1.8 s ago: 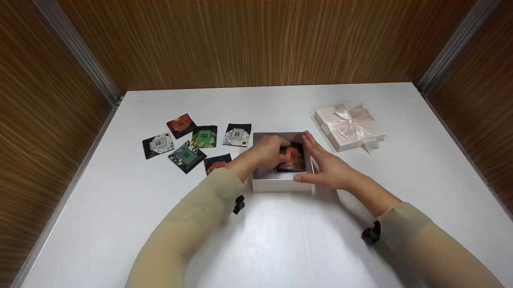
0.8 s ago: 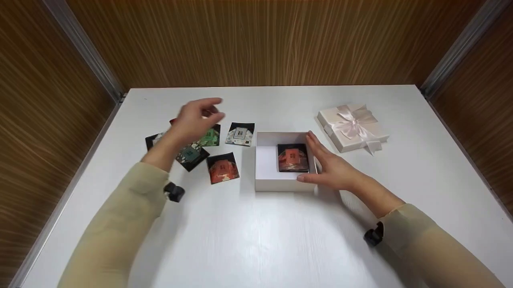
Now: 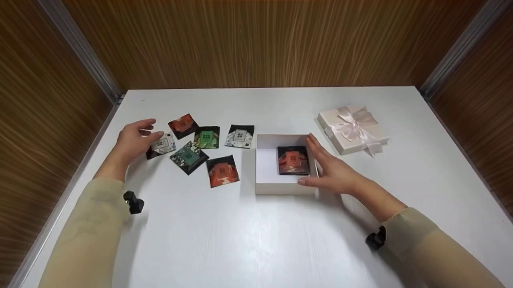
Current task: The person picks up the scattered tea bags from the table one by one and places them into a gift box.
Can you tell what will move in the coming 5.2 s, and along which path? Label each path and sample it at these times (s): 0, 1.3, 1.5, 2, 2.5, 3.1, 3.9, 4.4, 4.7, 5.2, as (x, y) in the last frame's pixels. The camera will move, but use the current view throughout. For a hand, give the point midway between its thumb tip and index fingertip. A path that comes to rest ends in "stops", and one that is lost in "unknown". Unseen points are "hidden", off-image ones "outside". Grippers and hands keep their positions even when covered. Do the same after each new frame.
white and black tea bag: (161, 145) (160, 144) (160, 144) (158, 146) (158, 141) (162, 136) (192, 133) (228, 134) (243, 135) (268, 139)
left hand: (164, 124) (161, 139) (161, 139) (160, 140) (158, 131) (163, 127) (195, 126) (227, 130) (240, 130) (269, 135)

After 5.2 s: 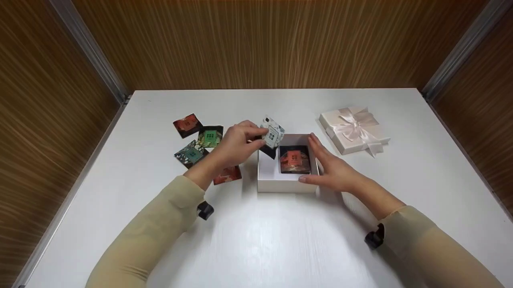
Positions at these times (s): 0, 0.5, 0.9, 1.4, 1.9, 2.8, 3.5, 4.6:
white and black tea bag: (270, 137) (287, 141) (293, 147) (295, 152) (296, 153) (296, 157) stops
left hand: (271, 134) (289, 141) (296, 146) (298, 152) (298, 155) (297, 160) (259, 117) (194, 146)

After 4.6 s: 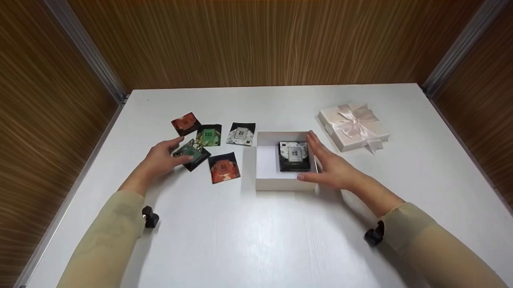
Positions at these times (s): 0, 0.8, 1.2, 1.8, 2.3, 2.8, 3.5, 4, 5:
teal floral tea bag: (191, 154) (191, 154) (190, 153) (189, 153) (188, 153) (186, 148) (190, 132) (214, 123) (275, 135)
left hand: (193, 145) (191, 149) (192, 149) (193, 151) (192, 150) (187, 144) (195, 130) (218, 120) (281, 133)

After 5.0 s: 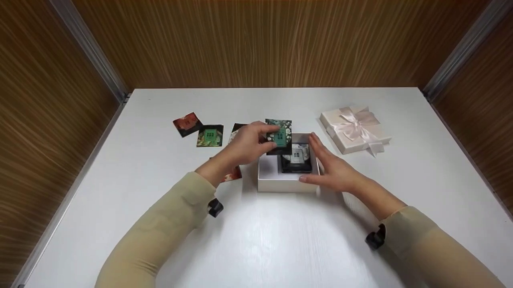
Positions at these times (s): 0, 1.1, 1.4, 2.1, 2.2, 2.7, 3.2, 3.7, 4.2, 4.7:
teal floral tea bag: (278, 137) (295, 150) (297, 152) stops
left hand: (283, 134) (298, 147) (299, 148) (300, 150) (301, 150) (294, 142) (245, 109) (211, 124) (216, 142) (224, 156)

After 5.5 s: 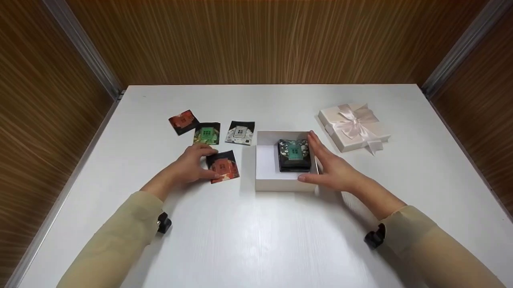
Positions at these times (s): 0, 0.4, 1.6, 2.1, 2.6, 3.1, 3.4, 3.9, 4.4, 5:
red and black tea bag: (223, 166) (222, 165) (216, 156) (213, 146) (221, 132) (252, 129) (267, 134) (277, 142) (285, 148) (291, 150)
left hand: (223, 161) (224, 162) (220, 150) (219, 142) (224, 129) (254, 127) (268, 131) (279, 137) (287, 141) (292, 144)

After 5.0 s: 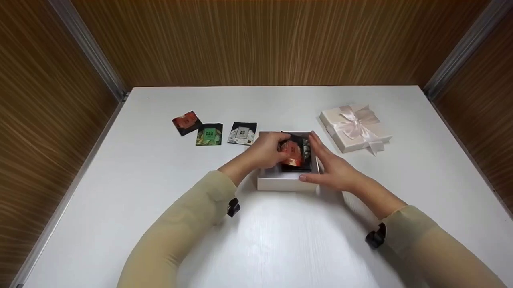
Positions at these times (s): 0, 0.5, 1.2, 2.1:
left hand: (294, 144) (298, 145) (299, 146) (290, 129)

